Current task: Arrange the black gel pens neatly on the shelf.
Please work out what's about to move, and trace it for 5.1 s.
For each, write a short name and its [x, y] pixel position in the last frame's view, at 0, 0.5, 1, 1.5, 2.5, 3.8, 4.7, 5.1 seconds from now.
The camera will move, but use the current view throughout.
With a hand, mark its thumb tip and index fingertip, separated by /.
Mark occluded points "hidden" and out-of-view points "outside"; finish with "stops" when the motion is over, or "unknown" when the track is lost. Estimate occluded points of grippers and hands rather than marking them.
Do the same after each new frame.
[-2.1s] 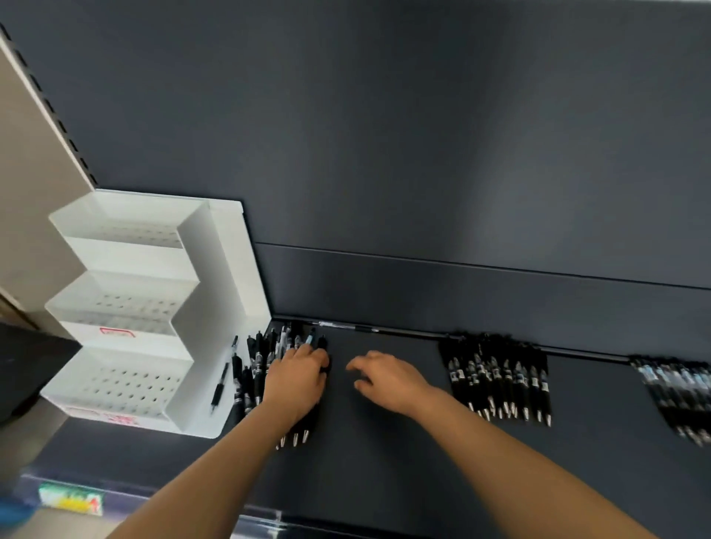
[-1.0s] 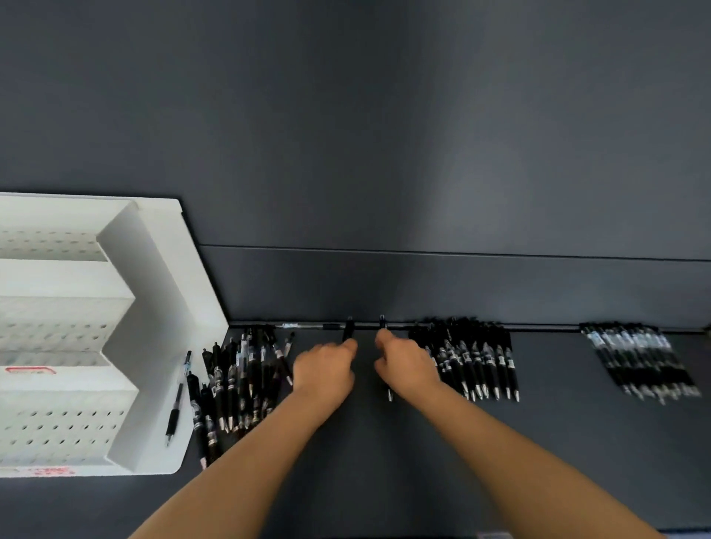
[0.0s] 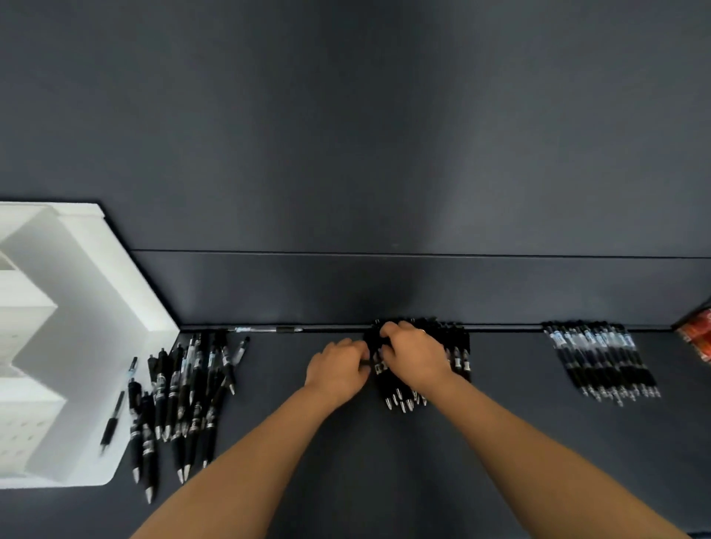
clear-barrel gel pen: [235, 360] [235, 360] [235, 360] [245, 378] [493, 357] hidden hidden hidden
black gel pen: hidden hidden hidden [212, 351] [430, 358] hidden hidden hidden
black gel pen: hidden hidden hidden hidden hidden hidden [207, 429] [235, 417]
left hand: [366, 361]/[366, 350] [232, 365]/[235, 358] [239, 372]/[232, 362] [205, 371]/[210, 358] [438, 362]/[434, 354] [486, 336]/[482, 329] [213, 362]/[217, 350] [206, 380]/[206, 361]
right hand: [384, 342]/[383, 329] [258, 366]/[256, 362] [256, 366]/[253, 369] [240, 385]/[242, 381] [492, 364]/[487, 345] [513, 322]/[508, 315] [241, 377]/[239, 367] [224, 414]/[233, 411]

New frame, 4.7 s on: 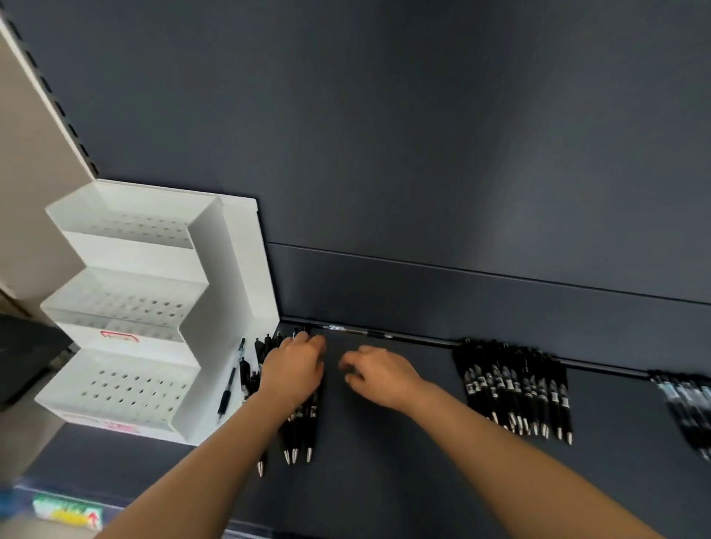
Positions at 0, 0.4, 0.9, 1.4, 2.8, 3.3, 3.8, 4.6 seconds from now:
black gel pen: [312, 417] [336, 410] [377, 383] [488, 361] [552, 385] hidden hidden hidden
clear-barrel gel pen: hidden [312, 360] [349, 355] [461, 373] [513, 377] [535, 375] [681, 406] hidden
left hand: [320, 355]/[321, 344] [309, 371]/[308, 352] [347, 357]/[336, 350] [461, 369]/[454, 370] [518, 386]/[508, 381] [534, 381]/[528, 385] [650, 399]/[635, 401] [625, 384]/[613, 379]
right hand: [346, 373]/[340, 363] [326, 405]/[331, 405] [374, 378]/[369, 368] [481, 365]/[484, 345] [558, 387]/[548, 366] [552, 373]/[547, 377] [673, 389]/[677, 403] [647, 379]/[636, 366]

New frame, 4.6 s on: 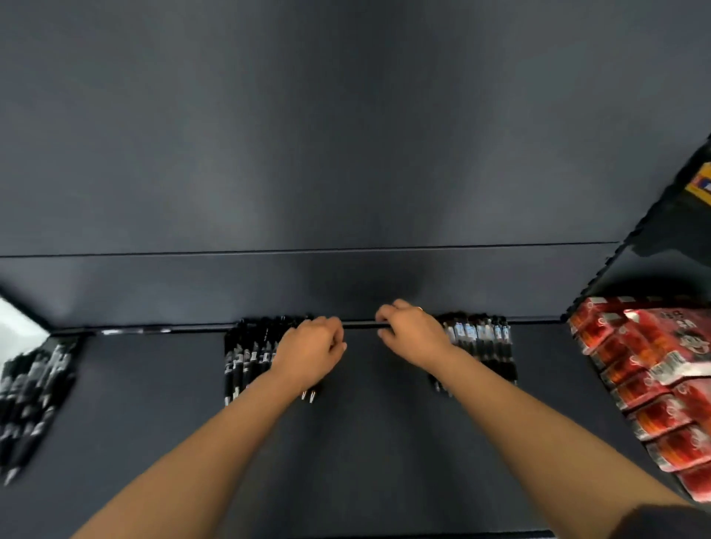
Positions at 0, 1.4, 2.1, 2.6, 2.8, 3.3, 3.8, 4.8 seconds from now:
black gel pen: hidden hidden [102, 367] [167, 351] [219, 355] [267, 358] hidden hidden
black gel pen: hidden [18, 440] [66, 427] [135, 376] [196, 367] [247, 362] [229, 364] [191, 366]
left hand: [345, 337]/[339, 334] outside [70, 390]/[64, 377] [128, 356]/[125, 363] [191, 348]/[185, 358] [242, 345]/[248, 330] [153, 354]/[159, 349] [35, 381]/[36, 377]
right hand: [379, 327]/[379, 317] [42, 374]/[74, 343] [96, 365]/[98, 363] [156, 344]/[172, 330] [212, 344]/[230, 326] [262, 338]/[274, 329] [166, 338]/[175, 327] [36, 400]/[45, 382]

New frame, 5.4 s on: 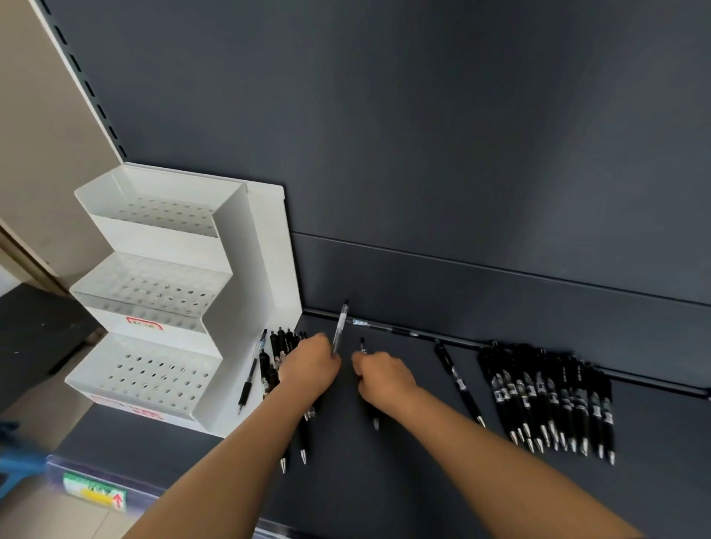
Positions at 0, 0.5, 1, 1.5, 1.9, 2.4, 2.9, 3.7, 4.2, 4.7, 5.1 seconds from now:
black gel pen: [460, 385] [460, 385] [460, 385] [460, 385] [460, 385] [460, 385] [464, 387] [486, 389] hidden hidden hidden
clear-barrel gel pen: [336, 345] [506, 363] outside outside hidden hidden hidden hidden hidden hidden hidden
clear-barrel gel pen: [369, 383] [544, 375] outside outside hidden hidden hidden hidden hidden hidden hidden
clear-barrel gel pen: [386, 328] [386, 328] [386, 328] [386, 328] [386, 328] [386, 328] [386, 328] [386, 328] [386, 328] [369, 351] [384, 357]
pair of clear-barrel gel pens: hidden hidden hidden hidden hidden hidden [304, 366] [304, 366] [304, 366] [309, 379] [339, 371]
left hand: [331, 353]/[322, 356] [503, 369]/[497, 370] outside outside outside [619, 390]/[610, 389] [441, 360]/[438, 361] [411, 362]/[410, 367] [370, 355]/[370, 357] [318, 364]/[310, 341] [331, 366]/[334, 323]
right hand: [369, 375]/[358, 365] [543, 373]/[544, 331] outside outside outside [633, 383]/[615, 367] [462, 359]/[453, 346] [484, 369]/[472, 340] [404, 343]/[396, 326] [391, 345]/[383, 331] [402, 366]/[400, 359]

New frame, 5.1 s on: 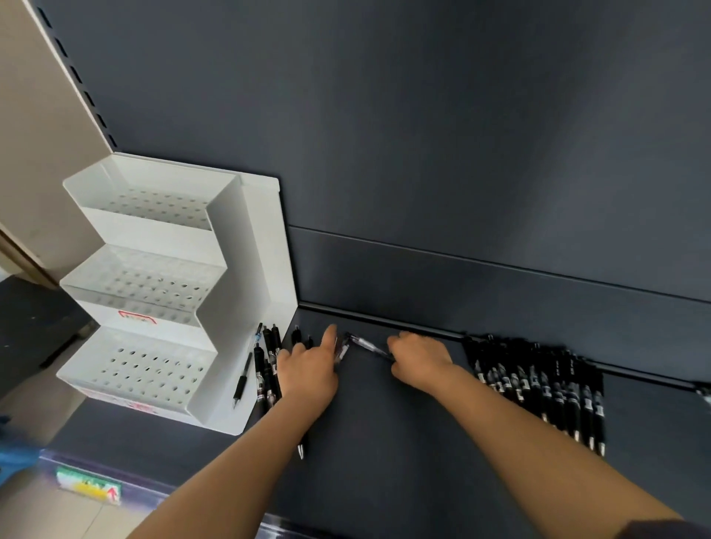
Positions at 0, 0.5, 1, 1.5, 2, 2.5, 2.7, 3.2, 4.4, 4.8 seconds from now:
clear-barrel gel pen: [380, 351] [394, 362] [416, 367] [592, 379] outside outside hidden hidden hidden hidden
pair of clear-barrel gel pens: [334, 365] [346, 356] [369, 359] [551, 371] outside outside outside hidden hidden hidden
black gel pen: hidden hidden hidden hidden hidden hidden hidden hidden [311, 386] [344, 378]
left hand: [327, 360]/[330, 317] [345, 357]/[340, 343] [368, 361]/[368, 358] [574, 386]/[572, 384] outside outside outside outside [288, 379]/[288, 368] [304, 371]/[293, 362]
right hand: [398, 360]/[396, 353] [396, 374]/[401, 375] [419, 379]/[426, 379] [601, 396]/[606, 391] outside outside outside outside [321, 389]/[315, 380] [341, 391]/[342, 390]

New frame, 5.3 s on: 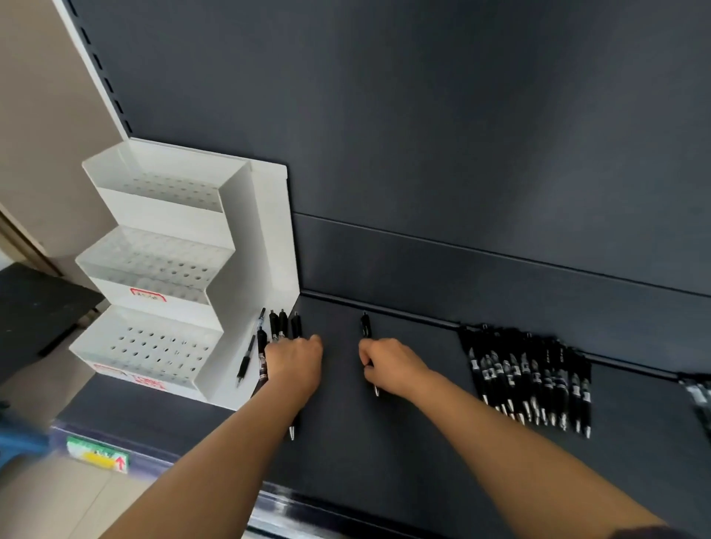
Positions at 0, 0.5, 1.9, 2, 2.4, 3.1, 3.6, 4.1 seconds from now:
black gel pen: [370, 355] [426, 357] [580, 390] hidden hidden hidden hidden hidden
black gel pen: [298, 350] [318, 345] [553, 383] hidden hidden hidden hidden hidden
black gel pen: hidden hidden [293, 391] [293, 391] [293, 391] [293, 391] [330, 376] [344, 367]
left hand: [300, 359]/[308, 346] [315, 364]/[325, 346] [559, 385]/[549, 369] [554, 380]/[542, 365] [463, 352]/[453, 346] [268, 363]/[275, 352] [293, 359]/[293, 343] [305, 362]/[305, 338]
right hand: [370, 366]/[368, 365] [426, 369]/[420, 368] [579, 382]/[571, 371] [573, 373]/[563, 361] [493, 344]/[489, 341] [297, 386]/[285, 380] [322, 384]/[325, 378] [343, 375]/[337, 364]

